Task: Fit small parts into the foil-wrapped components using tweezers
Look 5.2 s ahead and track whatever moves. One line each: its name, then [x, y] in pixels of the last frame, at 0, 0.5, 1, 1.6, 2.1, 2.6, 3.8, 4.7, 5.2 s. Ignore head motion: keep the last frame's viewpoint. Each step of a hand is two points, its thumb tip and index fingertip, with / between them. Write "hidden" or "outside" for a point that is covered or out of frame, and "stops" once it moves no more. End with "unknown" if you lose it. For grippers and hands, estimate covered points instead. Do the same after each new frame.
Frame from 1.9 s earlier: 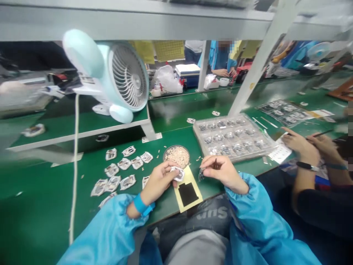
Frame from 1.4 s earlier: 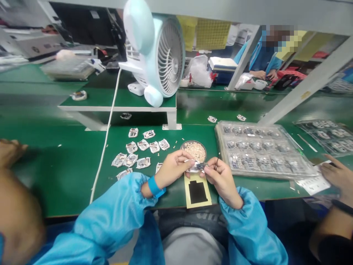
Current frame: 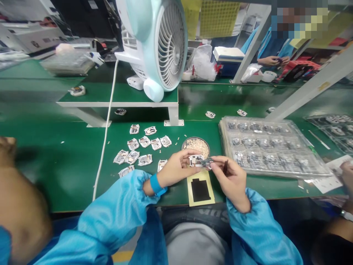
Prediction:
black tweezers: [215, 161] [216, 165] [216, 164] [218, 163] [209, 158] [217, 159] [206, 150] [220, 168] [218, 167]
white component housing: [196, 160] [200, 162] [200, 162] [201, 161] [197, 158] [198, 159] [158, 129] hidden hidden
white component housing: [210, 115] [210, 115] [210, 115] [210, 115] [210, 115] [210, 115] [210, 115] [196, 144] [185, 169]
small dark circuit board: [204, 163] [200, 163] [200, 163] [201, 162] [197, 158] [197, 160] [158, 129] hidden hidden
left hand: [203, 172]/[201, 156] [202, 174]/[203, 156] [201, 168]/[203, 155] [203, 168]/[204, 155] [199, 163]/[201, 155] [196, 162]/[200, 157] [156, 128]/[156, 123] [199, 119]/[193, 114] [191, 173]/[187, 161]
right hand: [211, 166]/[212, 160] [206, 163]/[211, 164] [205, 163]/[211, 161] [205, 164]/[207, 158] [199, 163]/[198, 160] [203, 161]/[203, 155] [202, 153]/[201, 154] [213, 168]/[212, 172] [209, 171]/[209, 170]

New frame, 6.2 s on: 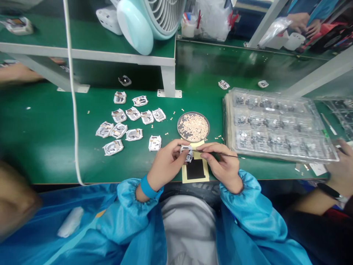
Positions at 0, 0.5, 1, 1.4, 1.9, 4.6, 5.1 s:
black tweezers: [216, 153] [216, 153] [215, 154] [219, 150] [336, 166] hidden hidden
white component housing: [186, 153] [186, 152] [184, 152] [181, 154] [204, 155] hidden hidden
right hand: [202, 155]/[203, 152] [202, 155]/[202, 152] [202, 157]/[205, 152] [207, 152]/[209, 153] [324, 160]/[298, 163] unknown

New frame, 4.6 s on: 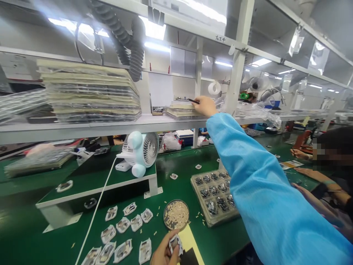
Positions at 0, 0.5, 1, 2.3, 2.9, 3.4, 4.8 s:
black tweezers: [194, 101] [194, 102] [197, 106] [208, 188] [177, 198] [179, 200] [180, 199]
white component housing: hidden hidden [176, 245] [179, 210] [162, 208] [165, 209] [169, 207]
small dark circuit board: hidden hidden hidden hidden [168, 202] [168, 211] [169, 207]
right hand: [194, 103]/[193, 103] [192, 104]/[193, 105] [196, 103]/[197, 107] [206, 191]/[206, 189] [169, 202]/[171, 203] [170, 209]/[172, 212] [172, 205]/[173, 200]

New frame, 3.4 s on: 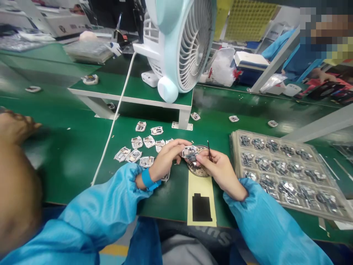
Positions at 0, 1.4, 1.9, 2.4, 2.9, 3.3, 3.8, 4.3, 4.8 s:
black tweezers: [210, 152] [213, 153] [210, 152] [208, 155] [207, 154] [211, 151] [208, 157] [204, 157] [205, 153]
left hand: [186, 144]/[191, 145] [197, 160]/[197, 146] [197, 161]/[197, 147] [196, 159]/[197, 148] [196, 157]/[194, 150] [190, 155]/[195, 150] [189, 155]/[195, 151] [189, 155]/[196, 152] [162, 117]/[160, 113]
right hand: [196, 156]/[197, 159] [199, 155]/[203, 149] [197, 156]/[201, 149] [196, 157]/[196, 152] [194, 156]/[195, 153] [201, 151]/[199, 150] [197, 157]/[195, 154] [196, 157]/[194, 157] [203, 154]/[198, 151]

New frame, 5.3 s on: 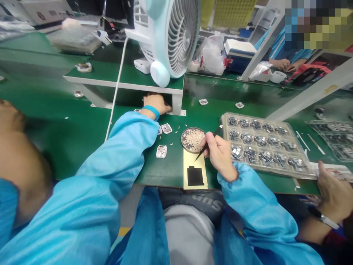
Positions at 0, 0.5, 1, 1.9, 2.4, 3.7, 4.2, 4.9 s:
black tweezers: [207, 144] [212, 153] [220, 155] [213, 164] [213, 162] [247, 149] [212, 160] [204, 152]
white component housing: [177, 126] [187, 160] [187, 157] [188, 158] [188, 158] [191, 154] [183, 155] [186, 152]
small dark circuit board: hidden hidden hidden hidden hidden hidden [201, 163] [190, 155]
right hand: [205, 135]/[200, 145] [203, 157]/[204, 157] [210, 157]/[211, 158] [202, 165]/[201, 162] [200, 165]/[201, 161] [237, 155]/[242, 155] [203, 167]/[207, 164] [193, 157]/[195, 162]

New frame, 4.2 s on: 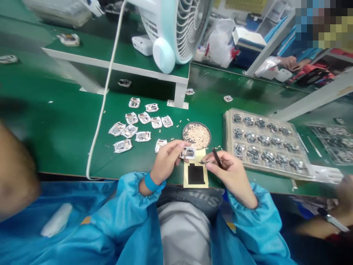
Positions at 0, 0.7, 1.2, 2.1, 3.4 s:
black tweezers: [217, 158] [208, 149] [210, 149] [206, 152] [206, 150]
small dark circuit board: [205, 161] [193, 152] [193, 153] [192, 154] hidden
left hand: [185, 143]/[190, 146] [190, 151]/[195, 143] [193, 158]/[198, 145] [195, 157]/[197, 148] [193, 156]/[198, 152]
right hand: [207, 165]/[211, 162] [196, 155]/[197, 160] [198, 153]/[201, 159] [195, 157]/[196, 153] [200, 157]/[198, 155]

